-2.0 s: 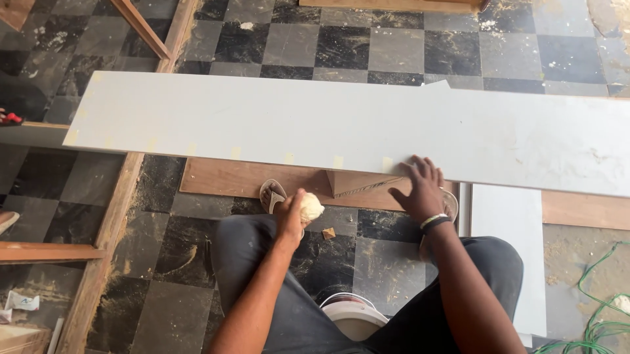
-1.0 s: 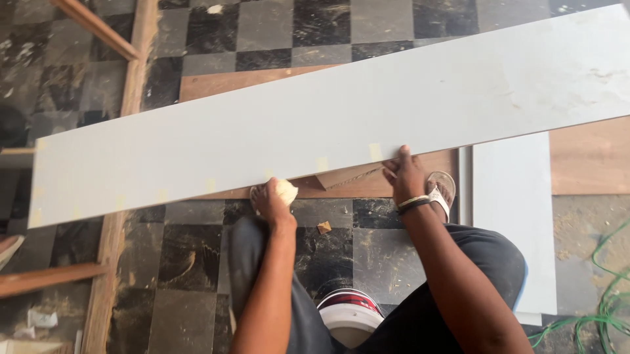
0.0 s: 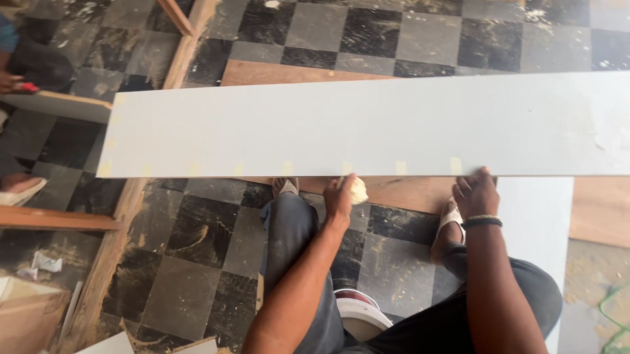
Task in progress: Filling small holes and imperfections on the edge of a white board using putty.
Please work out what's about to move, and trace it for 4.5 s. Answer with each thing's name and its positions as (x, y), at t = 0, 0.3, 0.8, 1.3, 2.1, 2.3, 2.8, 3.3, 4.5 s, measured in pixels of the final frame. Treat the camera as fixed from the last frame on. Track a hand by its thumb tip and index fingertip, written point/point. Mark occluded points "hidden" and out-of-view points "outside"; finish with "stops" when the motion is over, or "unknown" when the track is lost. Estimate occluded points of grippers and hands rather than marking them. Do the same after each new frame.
long white board: (394, 128) (390, 125) (412, 130) stops
cream ball of crumpled tape: (356, 191) (371, 207) (391, 218) (387, 222) (385, 212) (382, 215) (388, 220) (389, 206) (393, 217)
masking tape strip: (456, 164) (456, 164) (456, 164) (456, 164) (479, 168) (481, 174) (475, 184) (469, 193) (421, 210)
left hand: (352, 175)/(353, 183) (366, 185)/(370, 193) (389, 200)/(397, 204) (393, 214)/(397, 211) (397, 209)/(390, 201) (394, 218)/(391, 204) (404, 220)/(400, 216) (399, 211)/(392, 196) (401, 232)/(403, 202)
right hand: (485, 169)/(472, 173) (487, 177)/(484, 175) (396, 220)/(397, 204) (470, 183)/(472, 176) (467, 175)/(468, 168) (466, 171)/(467, 167) (464, 168)/(467, 168) (457, 206)/(458, 201) (405, 233)/(410, 231)

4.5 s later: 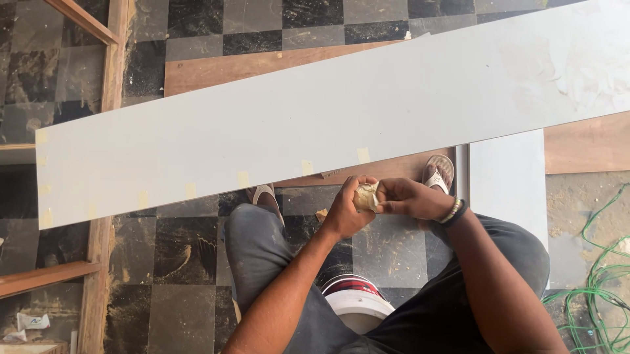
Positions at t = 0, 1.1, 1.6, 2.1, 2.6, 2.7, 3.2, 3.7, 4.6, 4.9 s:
cream ball of crumpled tape: (365, 198) (361, 195) (377, 190) (372, 203) (349, 195) (349, 194) (341, 183) (350, 185) (345, 183) (342, 180)
masking tape strip: (363, 154) (363, 154) (363, 154) (363, 154) (363, 154) (363, 154) (375, 157) (372, 158) (371, 189) (371, 196)
left hand: (376, 211)/(372, 181) (361, 185)/(365, 181) (372, 194)/(376, 173) (393, 206)/(383, 182) (339, 173)/(352, 179) (338, 172)/(351, 177) (343, 177)/(337, 166) (332, 172)/(352, 171) (344, 171)/(349, 164) (331, 168)/(343, 162)
right hand: (379, 211)/(384, 208) (373, 185)/(378, 194) (387, 173)/(361, 183) (370, 202)/(370, 191) (370, 169)/(381, 147) (369, 169)/(379, 146) (371, 168)/(375, 156) (377, 152)/(379, 151) (369, 196)/(365, 171) (367, 212)/(361, 202)

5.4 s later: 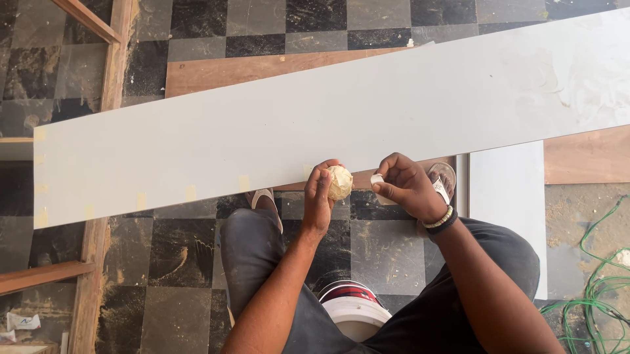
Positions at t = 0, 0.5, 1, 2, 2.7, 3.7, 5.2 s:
long white board: (346, 117) (346, 117) (346, 117) (346, 117) (335, 121) (295, 145) (357, 126)
cream ball of crumpled tape: (339, 182) (348, 186) (356, 188) (356, 195) (296, 189) (310, 186) (307, 185)
masking tape strip: (379, 187) (361, 187) (363, 184) hidden hidden hidden hidden
masking tape strip: (313, 172) (313, 172) (313, 172) (313, 172) (313, 172) (303, 186) (323, 178)
left hand: (323, 171)/(337, 163) (358, 195)/(352, 170) (366, 199)/(360, 171) (360, 197)/(357, 176) (299, 180)/(299, 172) (298, 170)/(304, 167) (310, 170)/(309, 171)
right hand: (374, 188)/(378, 178) (356, 195)/(361, 158) (363, 189)/(363, 164) (377, 169)/(359, 171) (338, 178)/(342, 166) (340, 169)/(337, 163) (330, 160)/(331, 158)

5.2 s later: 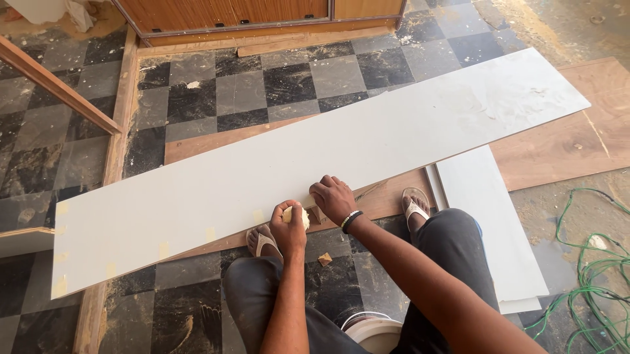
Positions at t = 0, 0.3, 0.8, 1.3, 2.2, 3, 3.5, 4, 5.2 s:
long white board: (330, 155) (325, 156) (322, 158) (318, 154) (327, 147) (330, 147) (330, 147) (330, 147) (361, 140)
cream ball of crumpled tape: (296, 217) (297, 218) (297, 217) (304, 227) (328, 228) (338, 225) (345, 225) (342, 231) (328, 214)
masking tape strip: (309, 201) (308, 202) (316, 208) (323, 209) (341, 212) (334, 218) hidden hidden hidden
left hand: (296, 203)/(296, 205) (297, 203)/(296, 204) (298, 201)/(297, 202) (307, 209)/(306, 211) (310, 204)/(333, 208) (334, 214)/(338, 214) (362, 235)/(345, 207) (343, 219)/(338, 212) (315, 198)/(321, 203)
right hand: (313, 193)/(313, 192) (310, 194)/(309, 193) (325, 212)/(322, 215) (322, 241)/(324, 233) (349, 212)/(349, 202) (342, 233)/(335, 203) (349, 223)/(347, 217) (341, 209)/(342, 216) (419, 162)/(418, 164)

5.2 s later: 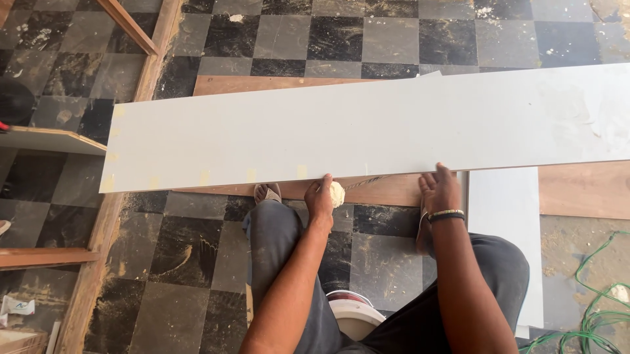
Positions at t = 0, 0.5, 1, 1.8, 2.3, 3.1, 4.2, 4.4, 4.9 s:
long white board: (389, 127) (382, 130) (372, 132) stops
cream ball of crumpled tape: (335, 194) (341, 207) (344, 210) (341, 202) (342, 199) (342, 189) (345, 200) (346, 203) (353, 209)
left hand: (326, 174)/(331, 181) (340, 191)/(343, 199) (341, 194)/(356, 200) (335, 191)/(348, 189) (338, 194)/(347, 186) (346, 195)/(340, 172) (362, 205)/(353, 184) (364, 208)/(357, 189) (356, 204)/(360, 193)
right hand: (443, 164)/(441, 166) (369, 185)/(377, 164) (364, 184)/(368, 173) (364, 180)/(366, 178) (360, 195)/(363, 196) (370, 194)/(371, 188) (356, 199)/(360, 193) stops

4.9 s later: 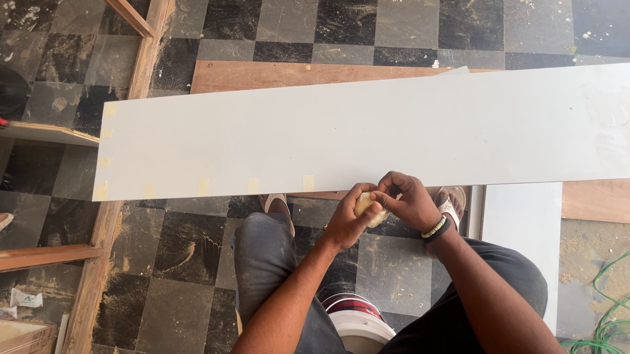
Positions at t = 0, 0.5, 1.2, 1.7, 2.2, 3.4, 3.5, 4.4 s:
long white board: (394, 133) (394, 133) (394, 136) (368, 139) (356, 136) (378, 135) stops
cream ball of crumpled tape: (370, 208) (374, 211) (359, 203) (299, 199) (323, 194) (322, 196) (322, 196) (354, 213)
masking tape strip: (308, 182) (308, 182) (308, 182) (308, 182) (299, 188) (330, 201) (340, 222) (371, 217)
left hand: (374, 205)/(378, 191) (368, 205)/(378, 193) (354, 191)/(363, 187) (281, 183)/(297, 183) (306, 181)/(319, 181) (308, 177)/(324, 181) (309, 178)/(324, 182) (345, 189)/(360, 195)
right hand: (373, 197)/(378, 194) (375, 191)/(379, 192) (368, 184)/(377, 174) (336, 193)/(338, 168) (329, 188)/(331, 172) (342, 217)/(347, 203) (349, 229)/(356, 221) (373, 208)/(379, 203)

